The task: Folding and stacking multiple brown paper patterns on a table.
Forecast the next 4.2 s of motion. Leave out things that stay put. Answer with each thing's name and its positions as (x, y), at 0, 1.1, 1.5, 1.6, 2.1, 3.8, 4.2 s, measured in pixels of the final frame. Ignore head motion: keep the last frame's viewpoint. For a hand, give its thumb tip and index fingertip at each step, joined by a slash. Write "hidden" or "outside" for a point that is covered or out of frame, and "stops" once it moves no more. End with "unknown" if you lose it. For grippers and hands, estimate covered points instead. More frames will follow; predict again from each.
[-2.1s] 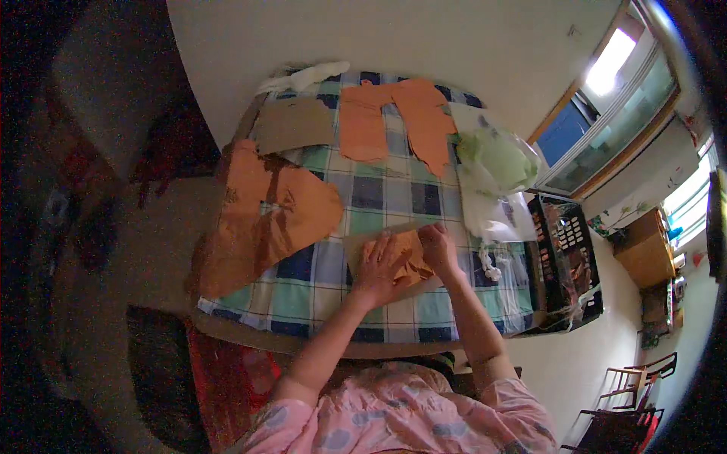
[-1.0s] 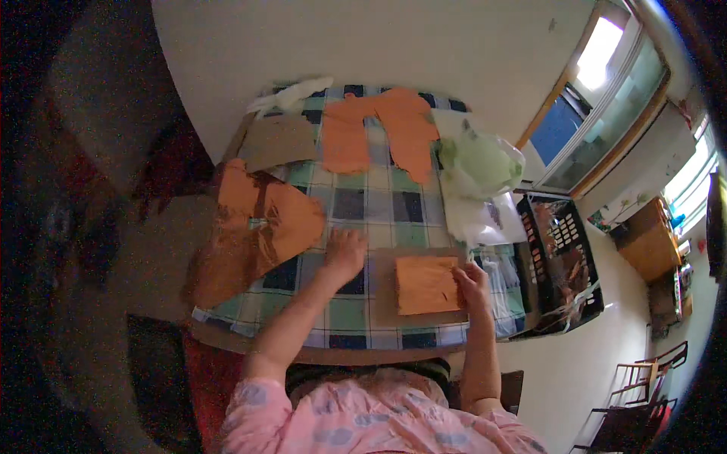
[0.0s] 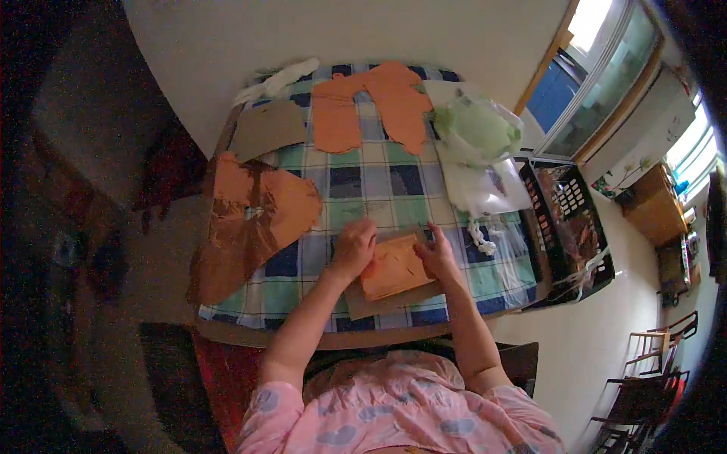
folded copper foil bundle on cardboard backing: (394, 268) (367, 227) (370, 198) (351, 207) (357, 215) (376, 192) (384, 201)
clear plastic bag with printed text: (369, 204) (359, 184) (372, 191) (351, 197) (358, 201) (373, 188) (382, 201)
left hand: (372, 236)/(372, 229) (360, 213)/(361, 207) (333, 220)/(332, 214) (354, 220)/(359, 215) (362, 212)/(374, 210) (384, 230)/(389, 235) (387, 281)/(383, 266)
right hand: (422, 234)/(423, 224) (393, 264)/(375, 245) (389, 229)/(372, 207) (385, 229)/(367, 207) (387, 234)/(370, 211) (394, 227)/(391, 219) (474, 333)/(480, 315)

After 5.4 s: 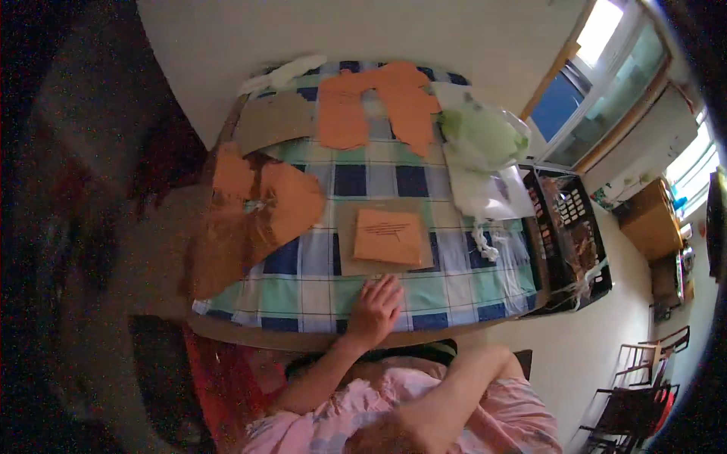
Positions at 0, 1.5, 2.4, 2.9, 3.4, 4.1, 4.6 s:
left hand: (391, 309)/(393, 293) (385, 307)/(389, 292) (390, 306)/(392, 291) (391, 303)/(393, 289) (399, 295)/(401, 281) (418, 278)/(413, 280) (162, 255)/(155, 242)
right hand: (374, 355)/(370, 343) (510, 274)/(516, 272) (435, 267)/(439, 264) (439, 280)/(434, 272) (426, 260)/(429, 262) (427, 261)/(428, 262) (441, 262)/(442, 262)

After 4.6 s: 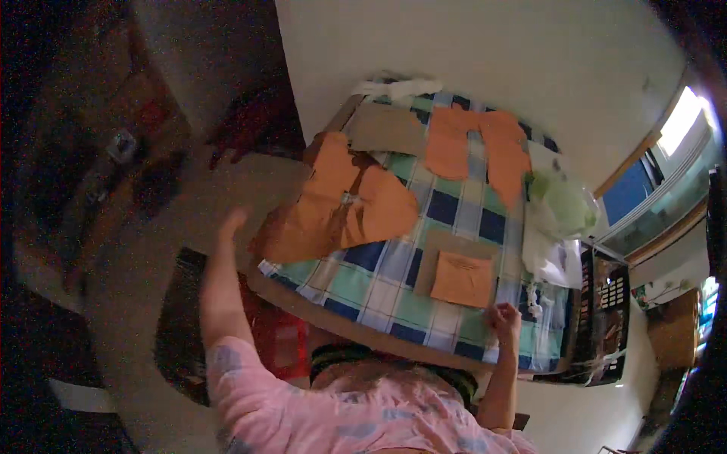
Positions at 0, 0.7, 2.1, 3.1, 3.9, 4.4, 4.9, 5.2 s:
folded copper foil bundle on cardboard backing: (461, 277) (463, 283) (454, 284) (468, 286) (222, 272) hidden hidden hidden
clear plastic bag with printed text: (459, 269) (458, 278) (448, 278) (461, 278) (227, 263) hidden hidden hidden
left hand: (244, 199)/(243, 185) (421, 322)/(431, 303) (405, 280)/(408, 271) (462, 272)/(465, 263) (211, 272)/(219, 263) (130, 353)/(130, 349) (190, 360)/(178, 340) (191, 357)/(166, 348)
right hand: (493, 307)/(493, 308) (488, 323)/(492, 314) (493, 307)/(495, 301) (485, 305)/(486, 301) (503, 311)/(501, 308) (505, 312)/(503, 306) stops

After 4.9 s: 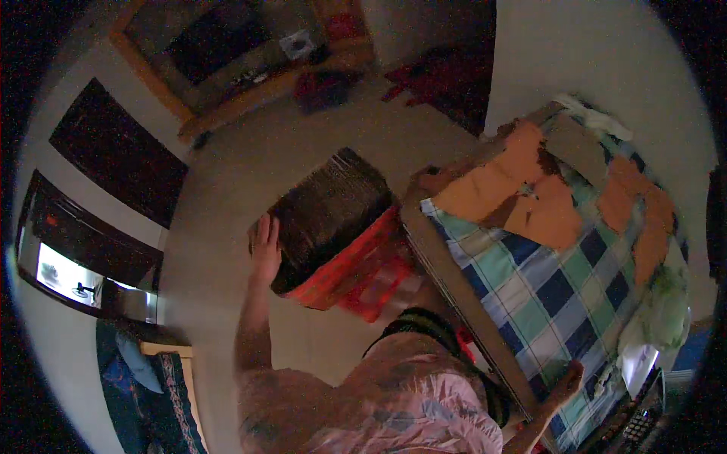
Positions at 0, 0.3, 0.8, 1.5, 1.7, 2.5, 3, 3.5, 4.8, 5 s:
large copper foil cutout with triangular hole: (520, 194) (520, 194) (520, 194) (524, 196) (514, 193) (520, 196) (492, 172) (433, 107) (581, 383) (580, 382)
left hand: (274, 243)/(275, 220) (278, 241)/(257, 221) (486, 238)/(496, 227) (535, 229)/(532, 223) (526, 226)/(520, 219) (528, 217)/(523, 209) (456, 124)/(462, 123) (413, 86)/(408, 76) (495, 376)/(515, 368) (494, 373)/(514, 366)
right hand: (571, 370)/(574, 363) (570, 369)/(575, 361) (552, 268)/(551, 261) (560, 266)/(566, 243) (554, 258)/(559, 237) (551, 252)/(556, 237) (547, 256)/(550, 241) (543, 258)/(547, 240) (611, 355)/(620, 343) (609, 347)/(626, 339)

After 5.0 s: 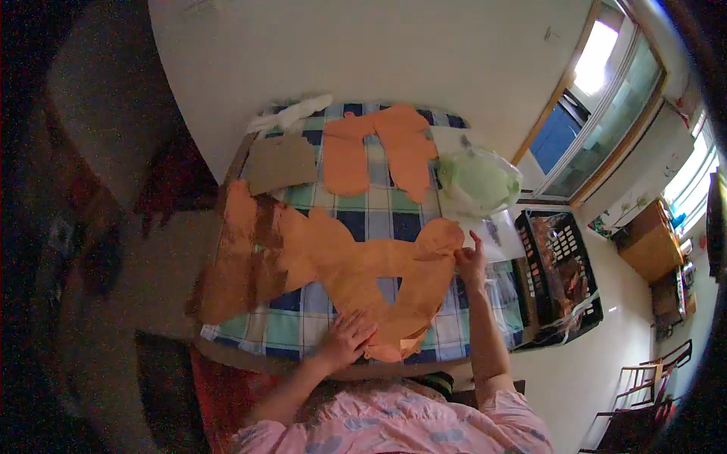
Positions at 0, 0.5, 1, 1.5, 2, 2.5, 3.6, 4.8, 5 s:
long tapered copper foil cutout: (407, 149) (407, 149) (412, 159) (446, 162) (434, 167) (394, 242) (412, 276) (386, 249) (399, 281)
left hand: (366, 344)/(375, 327) (390, 344)/(390, 324) (408, 368)/(407, 341) (435, 260)/(432, 237) (402, 334)/(402, 313) (368, 322)/(369, 298) (395, 337)/(397, 321) (367, 331)/(371, 307) (368, 332)/(373, 310)
right hand: (456, 252)/(468, 233) (431, 218)/(432, 209) (423, 193)/(430, 194) (442, 172)/(442, 172) (454, 181)/(453, 173) (416, 339)/(410, 321) (440, 214)/(447, 207) (387, 286)/(381, 264) (386, 291)/(379, 267)

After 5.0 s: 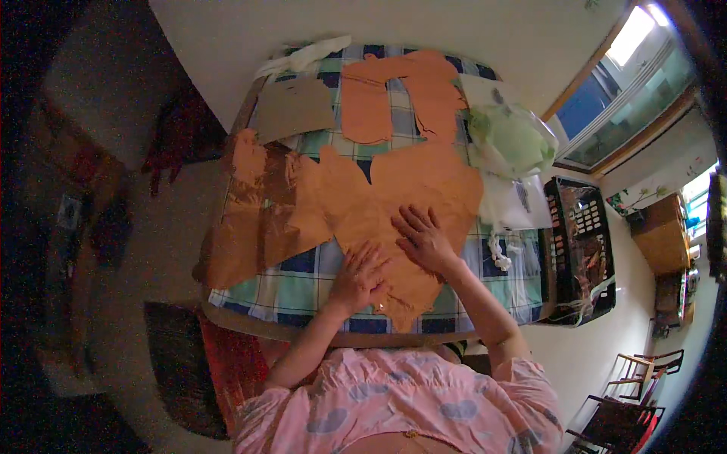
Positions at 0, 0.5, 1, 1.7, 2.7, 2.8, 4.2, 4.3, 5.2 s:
oblong copper foil cutout: (366, 103) (366, 103) (366, 103) (381, 131) (370, 134) (372, 134) (486, 65) (514, 89) (446, 109)
left hand: (384, 282)/(390, 262) (390, 264)/(393, 245) (391, 168)/(389, 167) (379, 161)/(378, 155) (375, 156)/(372, 153) (373, 156)/(369, 153) (374, 146)/(370, 134) (443, 130)/(432, 106) (449, 75)/(452, 64)
right hand: (402, 242)/(397, 218) (408, 230)/(403, 206) (408, 173)/(397, 160) (395, 159)/(395, 154) (388, 155)/(390, 152) (385, 157)/(387, 154) (513, 10)/outside (541, 58)/(541, 54) (490, 51)/(488, 52)

